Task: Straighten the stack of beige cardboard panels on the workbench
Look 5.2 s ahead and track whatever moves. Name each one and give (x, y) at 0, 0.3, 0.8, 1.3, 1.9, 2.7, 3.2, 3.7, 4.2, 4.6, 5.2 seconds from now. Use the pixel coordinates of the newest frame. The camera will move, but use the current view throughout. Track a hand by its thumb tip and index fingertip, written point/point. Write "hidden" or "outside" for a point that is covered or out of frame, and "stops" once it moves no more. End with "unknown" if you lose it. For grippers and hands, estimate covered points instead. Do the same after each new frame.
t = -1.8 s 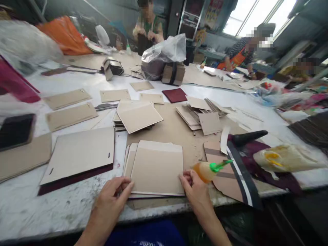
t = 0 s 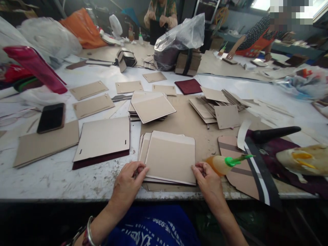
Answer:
left hand: (146, 169)/(145, 169) (147, 168)/(146, 169) (146, 168)/(145, 169) (143, 168)/(145, 169) (144, 168)/(146, 170) (138, 173)/(156, 167) (137, 173)/(157, 167) (139, 172)/(157, 167) (139, 172)/(157, 167) (139, 172)/(157, 167) (139, 169)/(154, 162)
right hand: (193, 166)/(195, 166) (193, 165)/(194, 166) (193, 166)/(194, 166) (193, 166)/(195, 166) (193, 166)/(194, 166) (195, 166)/(195, 167) (200, 164)/(197, 172) (194, 167)/(195, 172) (196, 171)/(195, 169) (195, 168)/(196, 172) (194, 169)/(196, 173)

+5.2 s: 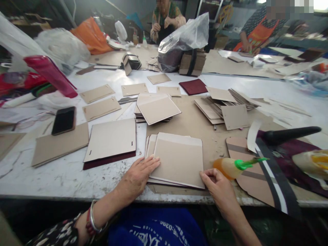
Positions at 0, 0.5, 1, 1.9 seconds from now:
left hand: (146, 171)/(160, 164) (153, 178)/(160, 164) stops
right hand: (201, 172)/(204, 176) (201, 171)/(204, 176) (202, 171)/(204, 177) (194, 166)/(198, 157)

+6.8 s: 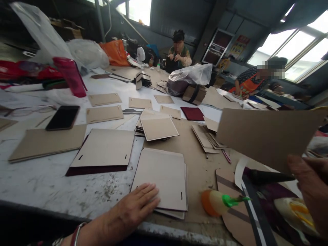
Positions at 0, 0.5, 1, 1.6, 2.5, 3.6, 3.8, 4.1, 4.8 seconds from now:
beige cardboard sheet: hidden (159, 176) (161, 179) (160, 179) (161, 184) stops
cream panel with slots: (161, 178) (163, 157) stops

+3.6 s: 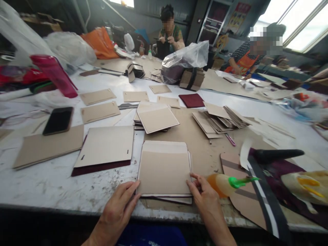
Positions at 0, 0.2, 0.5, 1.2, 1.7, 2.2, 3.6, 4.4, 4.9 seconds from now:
left hand: (137, 197)/(140, 183) (136, 195)/(140, 182) (136, 195)/(140, 183) (137, 197)/(140, 183) (137, 196)/(142, 185) (136, 195)/(142, 184) (138, 195)/(147, 184) (137, 182)/(135, 166) (145, 184)/(139, 167)
right hand: (189, 181)/(189, 176) (189, 180)/(190, 176) (189, 181)/(189, 176) (189, 181)/(189, 177) (190, 180)/(188, 177) (187, 182)/(189, 176) (171, 170)/(174, 155) (181, 171)/(189, 160) (187, 176)/(189, 170)

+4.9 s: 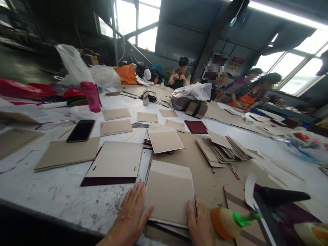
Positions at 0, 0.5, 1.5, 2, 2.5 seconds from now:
cream panel with slots: (116, 159) (116, 159) hidden hidden (161, 185)
left hand: (149, 206)/(147, 185) (116, 180)/(118, 167) unknown
right hand: (191, 205)/(193, 199) (169, 190)/(171, 179) (163, 196)/(159, 190) unknown

